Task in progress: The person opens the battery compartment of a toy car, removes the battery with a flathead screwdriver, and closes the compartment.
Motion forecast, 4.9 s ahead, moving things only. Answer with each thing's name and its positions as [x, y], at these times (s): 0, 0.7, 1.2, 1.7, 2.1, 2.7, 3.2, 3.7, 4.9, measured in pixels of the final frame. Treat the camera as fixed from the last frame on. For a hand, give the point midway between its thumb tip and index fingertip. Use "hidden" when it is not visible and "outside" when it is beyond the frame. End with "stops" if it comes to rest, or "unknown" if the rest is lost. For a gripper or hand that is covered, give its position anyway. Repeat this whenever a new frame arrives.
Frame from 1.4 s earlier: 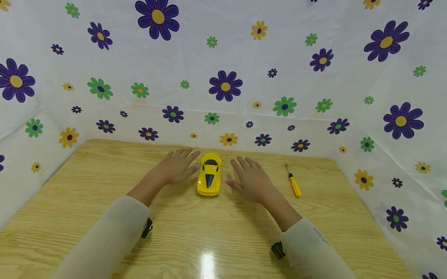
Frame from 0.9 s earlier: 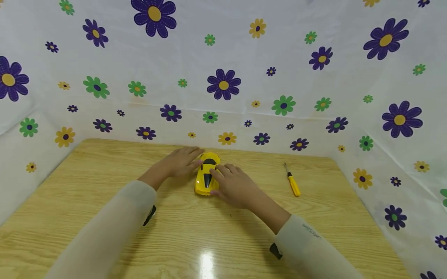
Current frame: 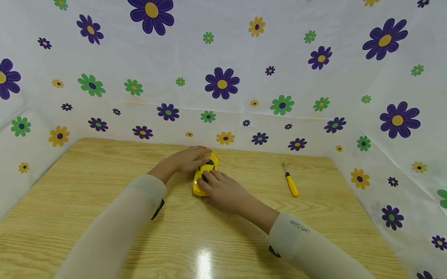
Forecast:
yellow toy car: [205, 174] [206, 175] [207, 178] [210, 179] [210, 179] [218, 181] [218, 182] [219, 184] [218, 193]
left hand: [212, 154] [209, 158] [205, 163] [208, 166] [211, 173] [210, 180] [204, 183] [204, 186] [200, 191]
right hand: [203, 189] [205, 193] [213, 193] [215, 193] [217, 190] [231, 184] [234, 185] [236, 188] [239, 196]

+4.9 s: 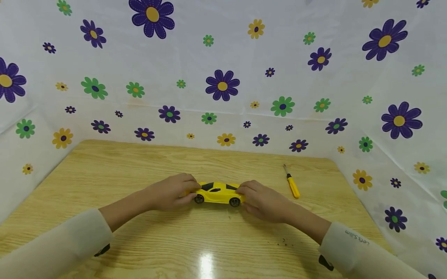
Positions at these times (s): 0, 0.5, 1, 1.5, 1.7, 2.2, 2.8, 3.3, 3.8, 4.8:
yellow toy car: [219, 194] [219, 185] [218, 181] stops
left hand: [201, 192] [200, 182] [201, 171] [200, 169] [200, 169] [195, 176] [195, 174] [196, 166] [199, 161] [205, 165]
right hand: [240, 197] [240, 188] [241, 178] [240, 177] [241, 177] [244, 179] [245, 177] [243, 178] [243, 177] [240, 172]

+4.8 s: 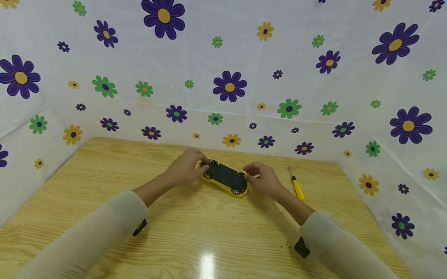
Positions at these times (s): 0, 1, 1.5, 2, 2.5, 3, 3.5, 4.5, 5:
yellow toy car: [223, 178] [226, 180] [228, 184] [227, 185] [227, 186] [227, 186] [227, 194] [226, 203] [226, 203]
black battery cover: [225, 176] [226, 180] [227, 184] [225, 184] [224, 184] [224, 185] [224, 193] [222, 202] [226, 201]
left hand: [210, 165] [219, 175] [222, 178] [221, 176] [219, 176] [221, 176] [221, 183] [218, 192] [218, 192]
right hand: [245, 172] [234, 190] [231, 200] [230, 197] [229, 195] [229, 197] [229, 206] [228, 208] [231, 192]

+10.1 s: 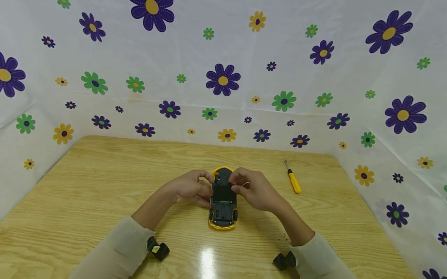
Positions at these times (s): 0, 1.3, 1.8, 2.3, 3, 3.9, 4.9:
black battery cover: [223, 193] [258, 166] [262, 176] [260, 180] [258, 182] stops
right hand: [232, 185] [267, 161] [268, 169] [267, 172] [265, 174] [281, 167] [294, 170]

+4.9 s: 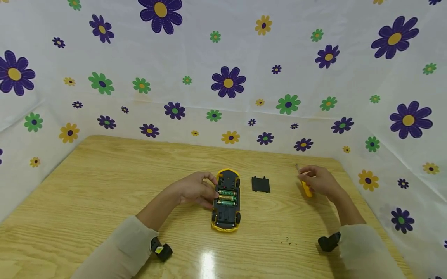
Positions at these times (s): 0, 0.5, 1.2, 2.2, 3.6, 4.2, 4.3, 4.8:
yellow-handled flathead screwdriver: [305, 185] [308, 183] [305, 181] [294, 173] [260, 188] stops
right hand: [298, 173] [303, 177] [301, 176] [291, 172] [260, 188] [256, 189] stops

